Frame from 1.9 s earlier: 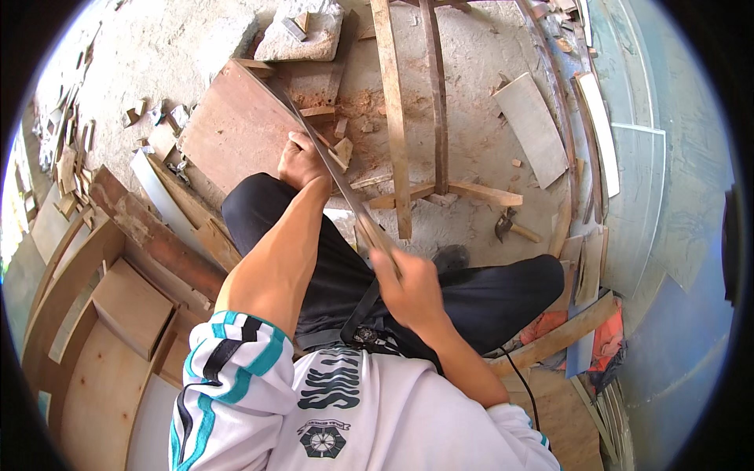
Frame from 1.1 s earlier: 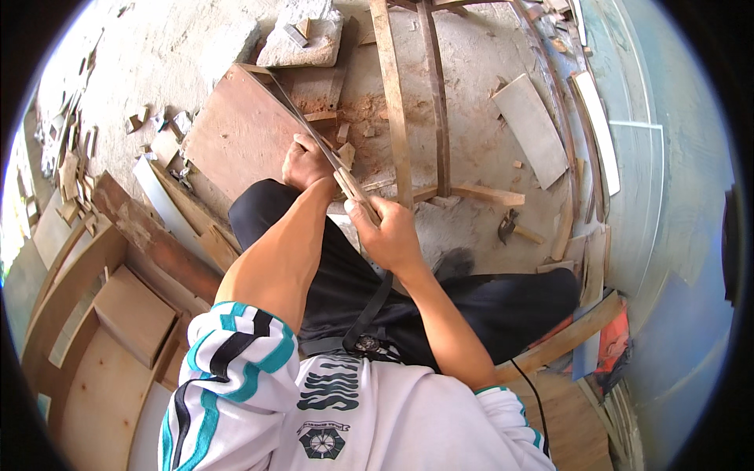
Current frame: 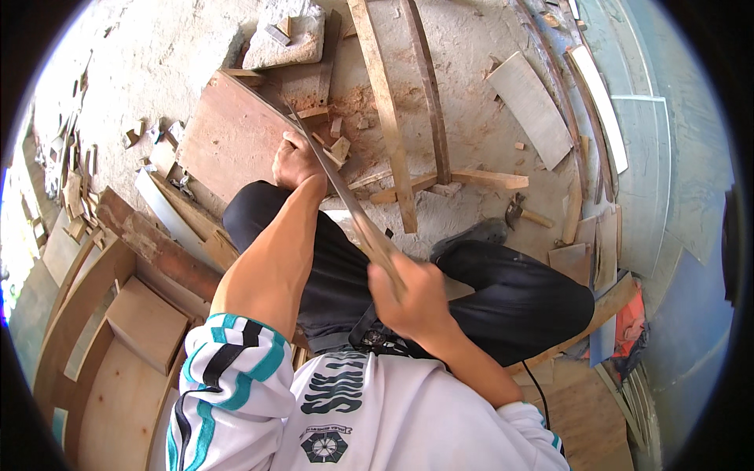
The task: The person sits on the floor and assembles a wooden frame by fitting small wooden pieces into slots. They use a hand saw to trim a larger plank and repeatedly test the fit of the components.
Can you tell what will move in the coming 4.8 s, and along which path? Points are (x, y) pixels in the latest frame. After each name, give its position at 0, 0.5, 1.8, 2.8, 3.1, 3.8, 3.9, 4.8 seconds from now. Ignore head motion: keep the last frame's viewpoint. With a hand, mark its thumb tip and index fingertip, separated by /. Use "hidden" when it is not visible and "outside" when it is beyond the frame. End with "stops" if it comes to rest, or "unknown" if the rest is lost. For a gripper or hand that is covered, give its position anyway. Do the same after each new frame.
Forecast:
hand saw with wooden handle: (346, 197) (351, 195) (317, 146) (360, 215) (332, 172) (318, 146) (333, 177) (354, 190)
left hand: (289, 130)/(302, 144) (289, 133)/(304, 144) (292, 131)/(308, 142) (286, 131)/(304, 143) (287, 131)/(303, 143) (289, 129)/(302, 141) (288, 131)/(301, 142) (307, 127)/(312, 143)
right hand: (375, 262)/(375, 256) (380, 256)/(378, 254) (358, 228)/(365, 232) (382, 283)/(384, 273) (362, 246)/(371, 244) (353, 220)/(359, 221) (363, 249)/(371, 248) (366, 250)/(377, 259)

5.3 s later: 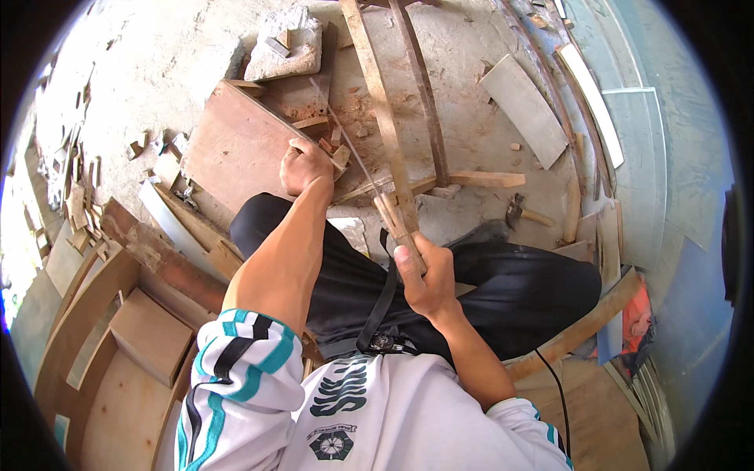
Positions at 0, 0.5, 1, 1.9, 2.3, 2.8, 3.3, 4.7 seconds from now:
hand saw with wooden handle: (369, 179) (364, 200) (366, 202) (318, 147) (316, 148) (347, 180) (365, 204) (332, 160)
left hand: (292, 139)/(302, 151) (292, 138)/(301, 151) (292, 139)/(304, 150) (294, 136)/(304, 147) (290, 130)/(300, 138) (293, 123)/(300, 132) (291, 122)/(296, 132) (286, 125)/(293, 133)
right hand: (394, 249)/(407, 264) (409, 261)/(404, 274) (410, 251)/(408, 274) (355, 179)/(362, 203) (359, 185)/(365, 204) (390, 225)/(394, 237) (403, 246)/(406, 258) (366, 211)/(367, 229)

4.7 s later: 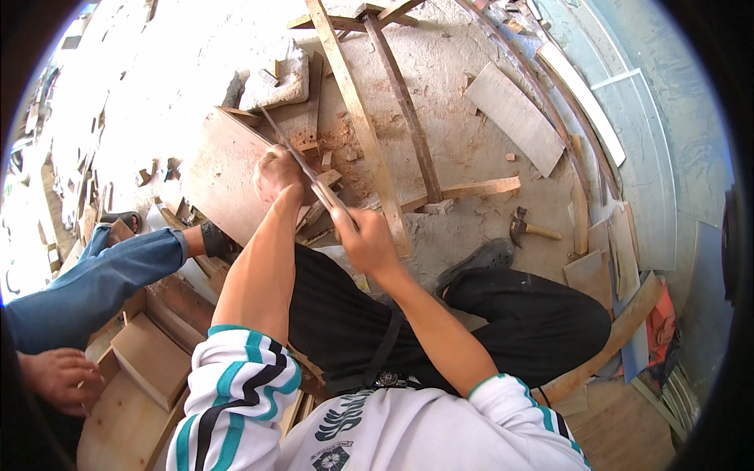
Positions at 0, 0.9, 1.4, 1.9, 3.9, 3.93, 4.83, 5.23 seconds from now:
hand saw with wooden handle: (307, 172) (326, 197) (315, 181) (305, 168) (521, 260) (484, 277) (523, 211) (511, 222)
small wooden piece: hidden hidden hidden hidden hidden hidden (513, 247) (376, 206)
left hand: (273, 149)/(282, 157) (276, 144)/(283, 155) (279, 142)/(285, 153) (275, 142)/(282, 153) (300, 156)/(284, 151) (288, 167)/(270, 162) (514, 253)/(514, 245) (474, 237)/(476, 229)
right hand: (343, 221)/(349, 243) (359, 240)/(370, 261) (347, 221)/(358, 243) (334, 202)/(344, 225) (547, 292)/(542, 297) (540, 298)/(533, 303) (516, 272)/(531, 259) (510, 274)/(518, 263)

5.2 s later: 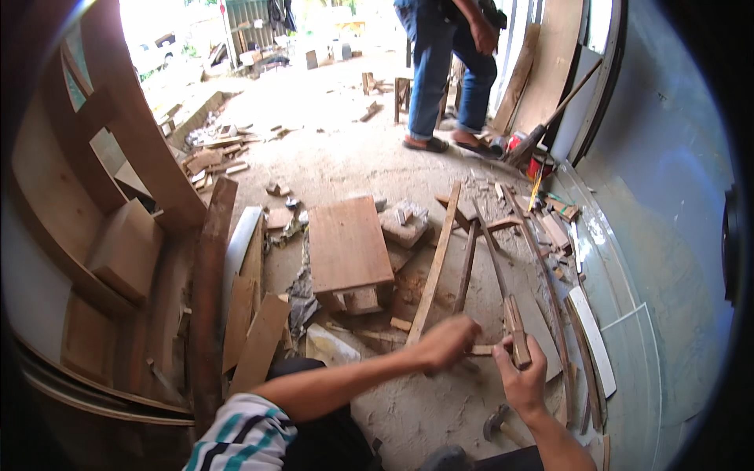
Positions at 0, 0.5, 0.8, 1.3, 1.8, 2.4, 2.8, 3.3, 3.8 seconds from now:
hand saw with wooden handle: (508, 300) (396, 268) (387, 278) (382, 281) (385, 272) (380, 272) (383, 269) (376, 274) (374, 297)
small wooden piece: (422, 296) (357, 249) (372, 250) (378, 255) stops
left hand: (478, 326)/(478, 335) (367, 250)/(366, 250) (374, 249)/(372, 249) (375, 247)/(369, 253) stops
right hand: (496, 350)/(504, 349) (403, 304)/(399, 319) (392, 318)/(381, 322) (387, 320)/(373, 332) (388, 291)/(376, 310) (383, 303)/(370, 322) (383, 296)/(371, 312) (373, 311)/(358, 331) (371, 327)/(356, 345)

